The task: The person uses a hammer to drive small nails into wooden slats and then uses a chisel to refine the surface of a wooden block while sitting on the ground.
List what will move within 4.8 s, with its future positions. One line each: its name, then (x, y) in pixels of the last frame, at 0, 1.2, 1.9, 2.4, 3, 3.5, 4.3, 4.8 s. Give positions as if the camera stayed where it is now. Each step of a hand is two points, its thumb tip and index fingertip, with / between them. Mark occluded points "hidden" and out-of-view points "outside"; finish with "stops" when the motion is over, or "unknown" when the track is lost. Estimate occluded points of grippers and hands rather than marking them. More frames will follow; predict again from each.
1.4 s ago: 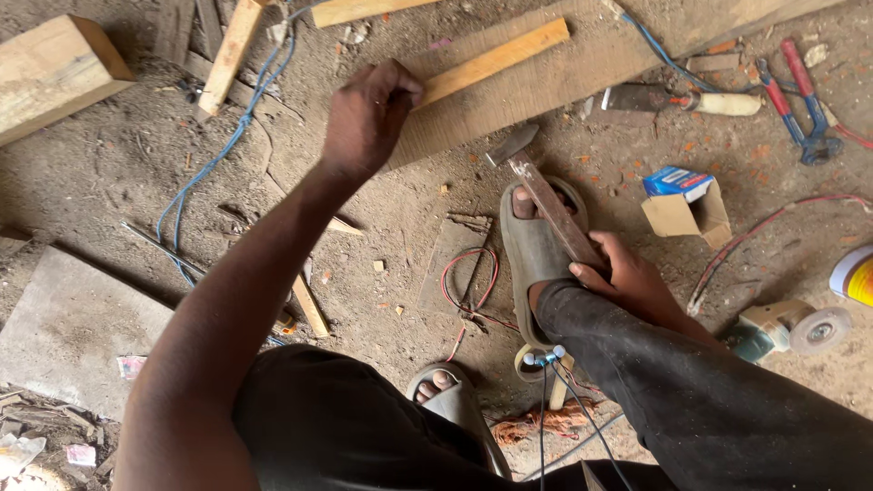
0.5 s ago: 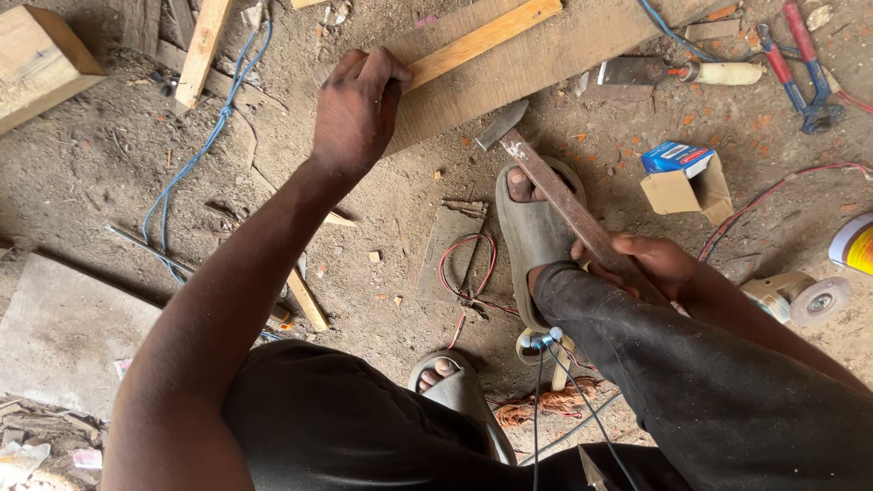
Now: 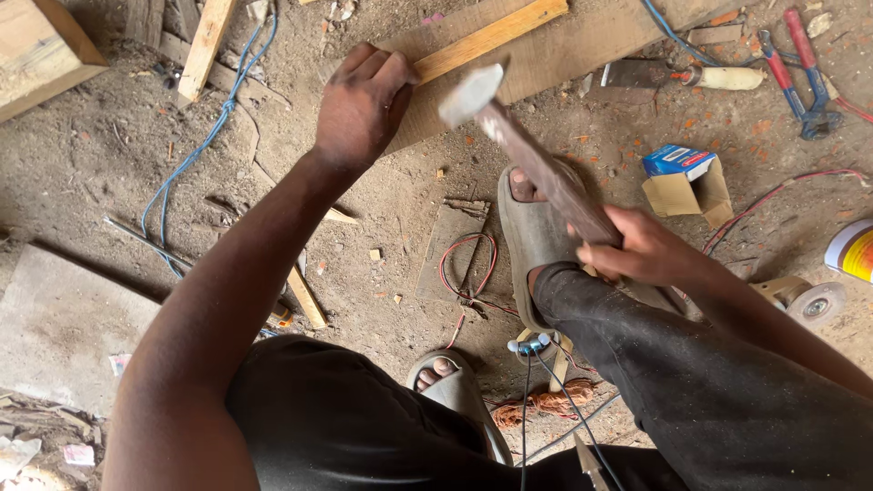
hammer with long brown handle: (546, 177) (494, 149) (533, 154) (527, 157) (517, 144) (515, 145) (526, 147) (525, 153)
thin yellow wooden slat: (483, 41) (476, 40) outside outside outside outside outside hidden
left hand: (414, 78)/(407, 80) (416, 79)/(386, 7) outside (157, 46)/(102, 0) (232, 268)/(227, 250) (217, 258)/(227, 244) (220, 224)/(206, 196) (250, 209)/(237, 185)
right hand: (586, 256)/(576, 237) (539, 212)/(541, 162) (558, 237)/(570, 237) (542, 226)/(550, 217) (539, 208)/(541, 182) (539, 204)/(539, 178) (546, 210)/(551, 178) (560, 182)/(555, 164)

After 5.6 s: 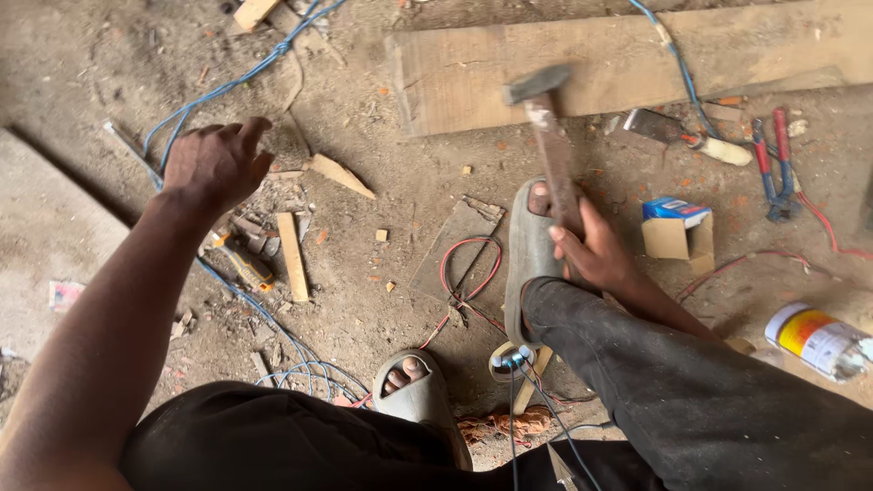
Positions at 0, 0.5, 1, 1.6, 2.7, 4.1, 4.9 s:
hammer with long brown handle: (557, 170) (522, 123) (401, 150) stops
wide chisel with cream handle: (687, 138) (687, 138) (696, 138) (650, 128) (367, 60) (351, 69) (362, 74)
left hand: (273, 157)/(263, 130) (282, 164)/(268, 139) (292, 127)/(280, 128) (510, 175)/(518, 201) (390, 120)/(390, 116) (378, 130)/(373, 127) (384, 131)/(379, 127)
right hand: (554, 225)/(551, 199) (486, 172)/(501, 140) (668, 151)/(681, 113) (591, 157)/(584, 147) (560, 208)/(548, 208) (558, 198)/(552, 187) (570, 203)/(563, 197)

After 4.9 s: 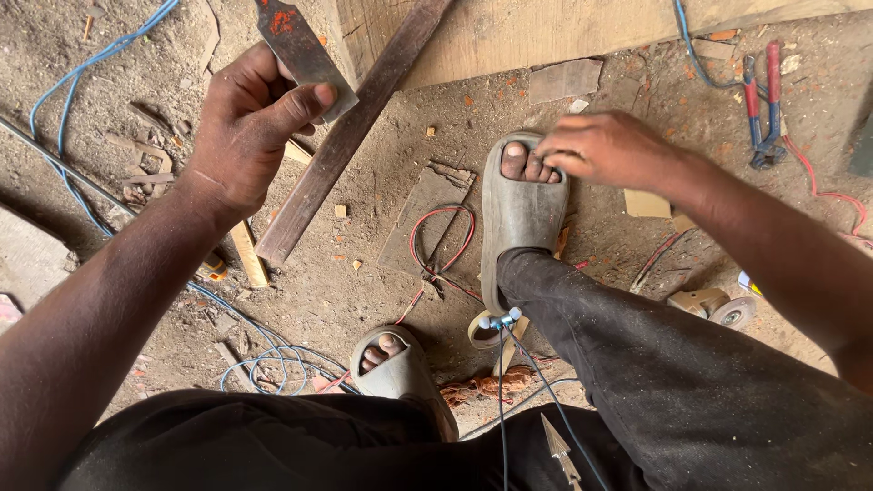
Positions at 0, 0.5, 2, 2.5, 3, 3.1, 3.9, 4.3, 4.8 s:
hammer with long brown handle: (355, 120) (355, 120) (355, 120) (355, 120) (355, 120) (355, 120) (355, 120) (354, 78) (357, 85)
wide chisel with cream handle: (277, 16) (278, 20) (287, 20) (285, 23) outside outside (411, 68) (588, 23) outside
left hand: (329, 92)/(325, 87) (329, 96)/(324, 89) (337, 104)/(334, 94) (338, 106)/(334, 99) (316, 95)/(319, 91) (310, 92)/(310, 92) (382, 157)/(381, 154) (364, 144)/(359, 128) (350, 136)/(326, 137)
right hand: (549, 159)/(541, 153) (536, 175)/(539, 171) (535, 157)/(542, 159) (537, 154)/(542, 154) (527, 159)/(527, 162) (521, 157)/(521, 157) (483, 152)/(479, 112) (593, 51)/(569, 75) (579, 37)/outside

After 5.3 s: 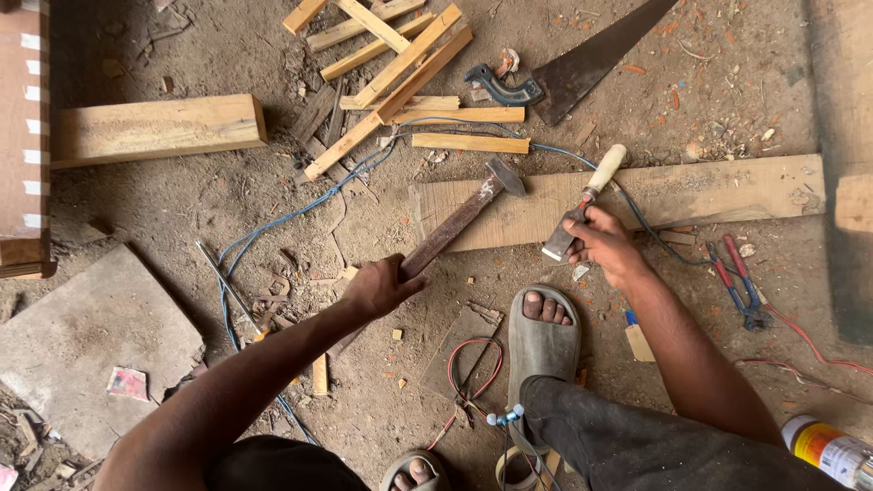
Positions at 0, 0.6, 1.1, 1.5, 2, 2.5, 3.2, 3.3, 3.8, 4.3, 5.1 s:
hammer with long brown handle: (430, 250) (405, 231) (389, 267) (388, 304) (409, 303) stops
wide chisel with cream handle: (585, 202) (626, 165) (507, 201) (499, 208) (509, 204) (519, 202) stops
bunch of wooden slats: (409, 68) (409, 68) (409, 68) (409, 68) (409, 68) (409, 68) (426, 46) (426, 50) (378, 24) (365, 103) (469, 133)
left hand: (427, 279)/(407, 277) (350, 223)/(347, 207) (331, 288)/(319, 256) (320, 344)/(312, 314) (341, 348)/(332, 334) (373, 212)/(359, 187) (419, 79)/(385, 32) (417, 76)/(394, 32) (386, 55)/(380, 36) (364, 118)/(357, 94) (451, 141)/(450, 133)
right hand: (568, 223)/(567, 223) (600, 199)/(609, 182) (520, 212)/(502, 171) (512, 215)/(495, 180) (525, 211)/(511, 171) (535, 281)/(544, 238) (567, 358)/(568, 330) (564, 358)/(564, 334) (564, 360)/(561, 345) (558, 364)/(556, 348) (556, 367)/(553, 352)

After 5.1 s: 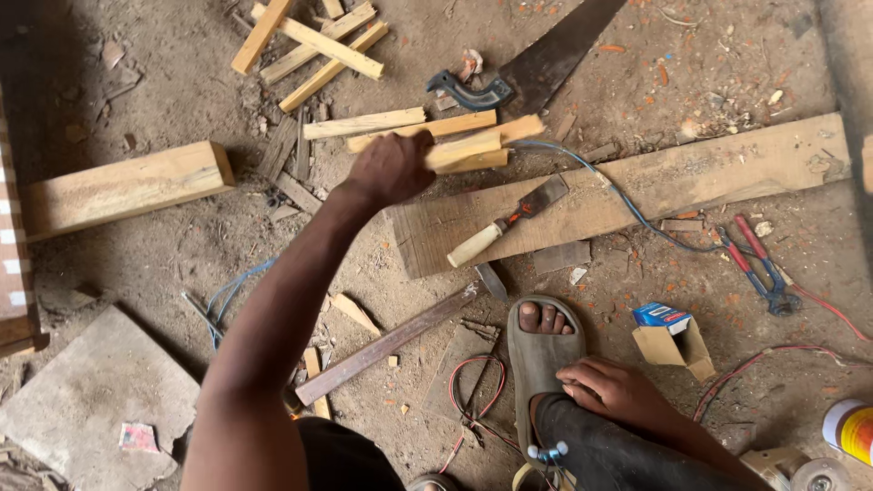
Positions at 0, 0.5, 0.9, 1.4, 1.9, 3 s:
thin yellow wooden slat: (461, 162) (461, 162) (461, 162) (461, 162) (461, 162) (331, 208)
bunch of wooden slats: (450, 150) (451, 150) (415, 123) (412, 155) (403, 157) (288, 203)
blue cable: (266, 263) (266, 263) (266, 263) (266, 263) (266, 263) (353, 257)
left hand: (426, 168)/(425, 158) (436, 175)/(435, 156) (413, 154)/(402, 144) (404, 164)/(407, 147) (394, 158)/(403, 134) (260, 207)/(269, 186)
right hand: (567, 393)/(563, 377) (567, 394)/(563, 377) (571, 396)/(565, 380) (570, 398)/(567, 381) (575, 393)/(571, 376) (437, 180)/(430, 158)

